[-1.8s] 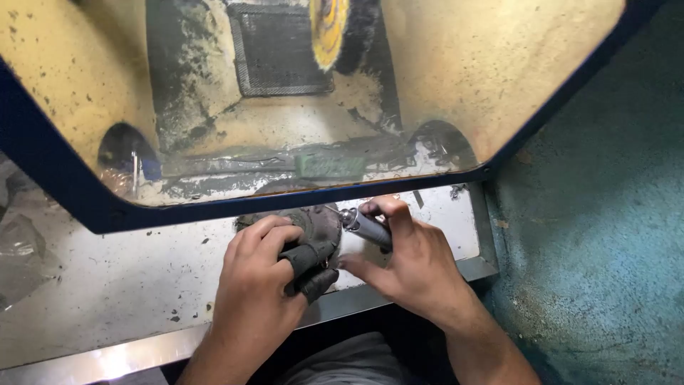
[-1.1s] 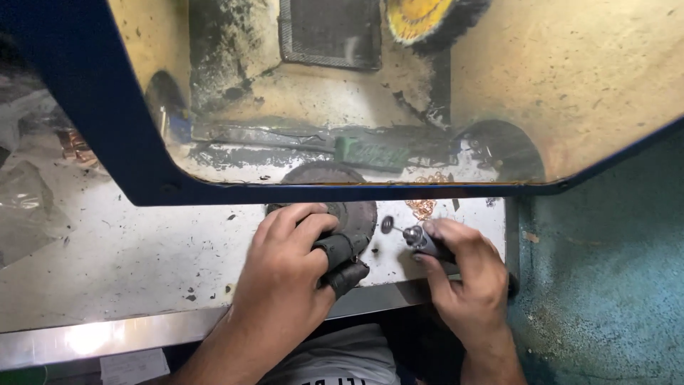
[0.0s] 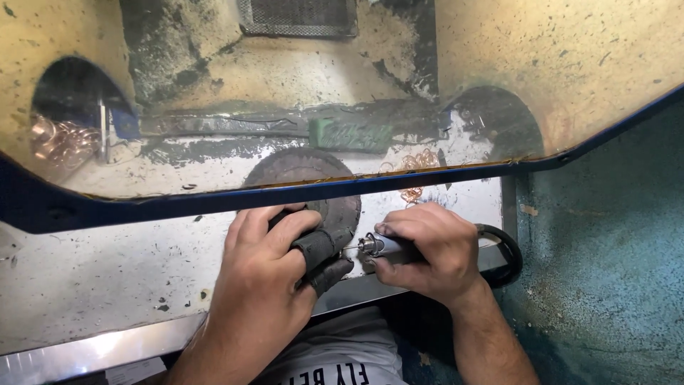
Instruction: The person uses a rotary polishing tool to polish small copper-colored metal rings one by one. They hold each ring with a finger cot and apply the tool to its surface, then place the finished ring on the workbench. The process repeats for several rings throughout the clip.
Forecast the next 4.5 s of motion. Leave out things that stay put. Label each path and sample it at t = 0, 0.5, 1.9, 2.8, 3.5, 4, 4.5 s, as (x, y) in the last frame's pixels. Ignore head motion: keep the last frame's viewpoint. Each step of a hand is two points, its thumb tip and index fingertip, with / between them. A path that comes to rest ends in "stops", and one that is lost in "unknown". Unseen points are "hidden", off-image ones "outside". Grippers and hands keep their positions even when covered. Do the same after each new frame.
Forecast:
left hand: (333, 266)/(307, 264) (329, 266)/(307, 264) (319, 272)/(304, 264) (317, 273)/(315, 252) (334, 269)/(313, 254) (309, 277)/(302, 266) (325, 267)/(309, 260)

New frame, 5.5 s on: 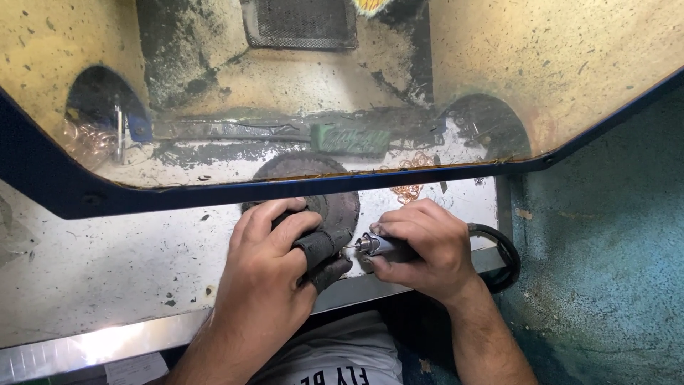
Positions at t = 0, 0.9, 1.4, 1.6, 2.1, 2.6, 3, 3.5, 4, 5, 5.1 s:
gray rotary polishing handpiece: (387, 246) (439, 236) (436, 234) (435, 234) (436, 233) (496, 215) (438, 215) (403, 238) (383, 213) (393, 213) (407, 215)
small copper ring: (342, 252) (342, 254) (340, 249) (341, 248) (344, 258) (232, 230) (230, 206) stops
small copper ring: hidden hidden hidden hidden hidden hidden (409, 199) (375, 222) (335, 250) (342, 253) (342, 254)
left hand: (326, 266)/(304, 267) (347, 267)/(314, 255) (341, 266)/(305, 260) (337, 268)/(304, 260) (342, 262)/(322, 247) (242, 251)/(181, 220) (224, 233)/(205, 198) (212, 275)/(172, 238) (320, 299)/(303, 251) (348, 270)/(316, 256) (349, 271)/(315, 256)
right hand: (367, 257)/(379, 229) (415, 242)/(444, 221) (413, 239)/(442, 220) (413, 241)/(441, 218) (413, 240)/(442, 218) (466, 211)/(497, 197) (419, 220)/(431, 192) (388, 253)/(383, 225) (342, 246)/(368, 195) (349, 246)/(383, 186) (384, 222)/(411, 190)

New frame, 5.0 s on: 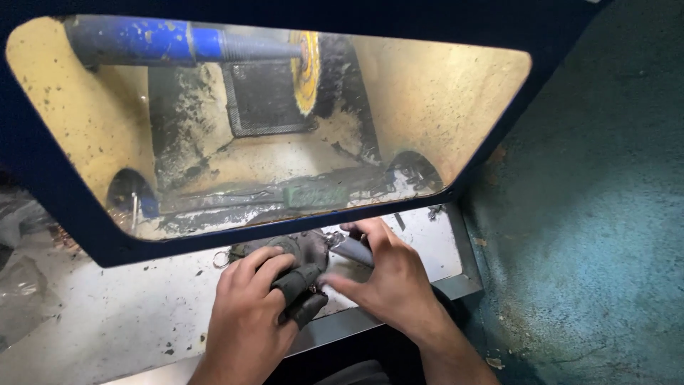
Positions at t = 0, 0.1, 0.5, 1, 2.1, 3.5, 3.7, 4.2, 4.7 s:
gray rotary polishing handpiece: (356, 249) (365, 249) (371, 226) (390, 222) (358, 275) stops
left hand: (321, 301)/(295, 294) (322, 302)/(294, 294) (320, 300)/(288, 304) (322, 300)/(293, 300) (302, 307)/(290, 303) (296, 309)/(286, 307) (298, 311)/(291, 302) stops
right hand: (322, 281)/(346, 229) (347, 256)/(364, 228) (348, 219)/(364, 205) (362, 220)/(392, 195) (339, 286)/(352, 260) stops

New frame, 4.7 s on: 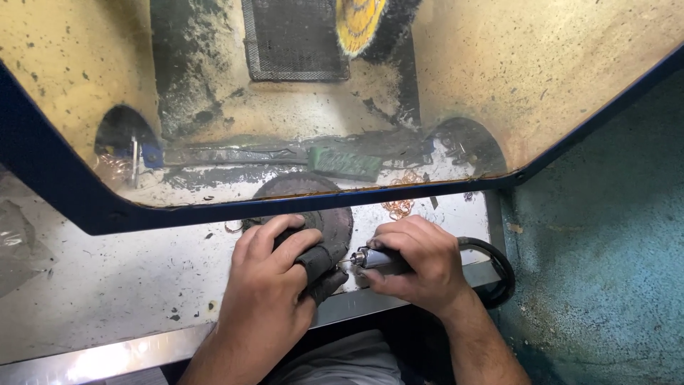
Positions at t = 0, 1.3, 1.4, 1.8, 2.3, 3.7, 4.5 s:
gray rotary polishing handpiece: (383, 258) (385, 259) (385, 259) (385, 257) (385, 259) (380, 248) (326, 234)
small copper ring: (339, 265) (338, 266) (339, 267) (339, 267) (341, 266) (322, 267) (300, 237)
left hand: (310, 291)/(306, 280) (312, 290)/(304, 281) (314, 290)/(306, 279) (324, 282)/(308, 278) (314, 287)/(309, 276) (243, 314)/(211, 275) (241, 319)/(236, 284)
right hand: (360, 272)/(376, 244) (364, 271)/(378, 244) (363, 272)/(377, 243) (364, 269)/(377, 241) (363, 271)/(377, 246) (343, 274)/(365, 226) (316, 257)/(307, 207)

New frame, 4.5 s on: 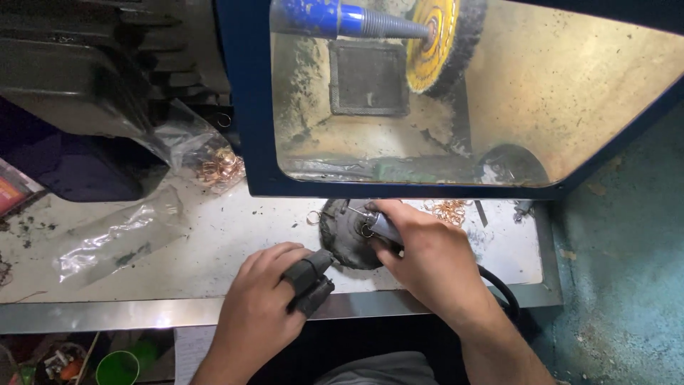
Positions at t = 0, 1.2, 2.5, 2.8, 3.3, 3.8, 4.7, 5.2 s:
gray rotary polishing handpiece: (387, 229) (352, 218) (513, 246) (490, 224) (468, 231) (416, 251) (444, 234) (453, 232)
small copper ring: (366, 230) hidden (307, 212) stops
small copper ring: hidden hidden hidden hidden (451, 225) (395, 254) (398, 261) (404, 256)
left hand: (315, 290)/(315, 259) (312, 308)/(313, 290) (276, 284)/(302, 231) (305, 286)/(325, 239) (352, 295)/(347, 277) (357, 290)/(359, 262) (391, 275)/(375, 267) (405, 266)/(380, 263)
right hand: (378, 247)/(373, 206) (349, 227)/(350, 200) (492, 247)/(505, 224) (476, 229)/(487, 210) (458, 237)/(464, 227) (404, 258)/(403, 239) (408, 256)/(430, 216) (433, 235)/(454, 217)

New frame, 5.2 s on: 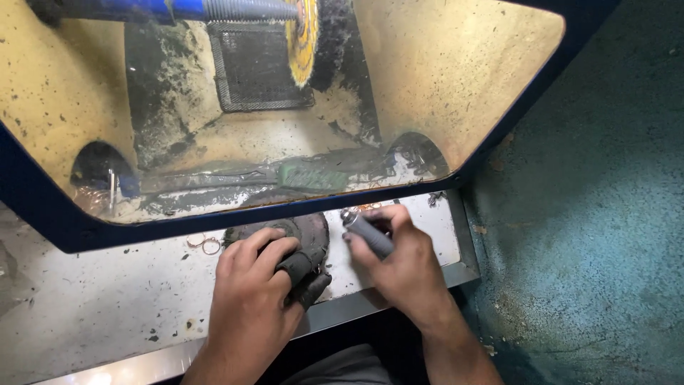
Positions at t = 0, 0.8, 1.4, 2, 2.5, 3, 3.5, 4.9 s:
gray rotary polishing handpiece: (369, 233) (369, 215) (364, 260) stops
left hand: (321, 280)/(295, 281) (325, 283)/(288, 284) (317, 283)/(297, 272) (322, 278)/(297, 276) (321, 277)/(295, 278) (323, 277)/(295, 278) (321, 277)/(296, 278) (304, 292)/(291, 279)
right hand: (348, 240)/(369, 215) (345, 215)/(365, 186) (343, 271)/(357, 244) (340, 271)/(353, 245) (340, 273)/(353, 248) (341, 270)/(353, 245) (339, 274)/(351, 246) (341, 272)/(356, 244)

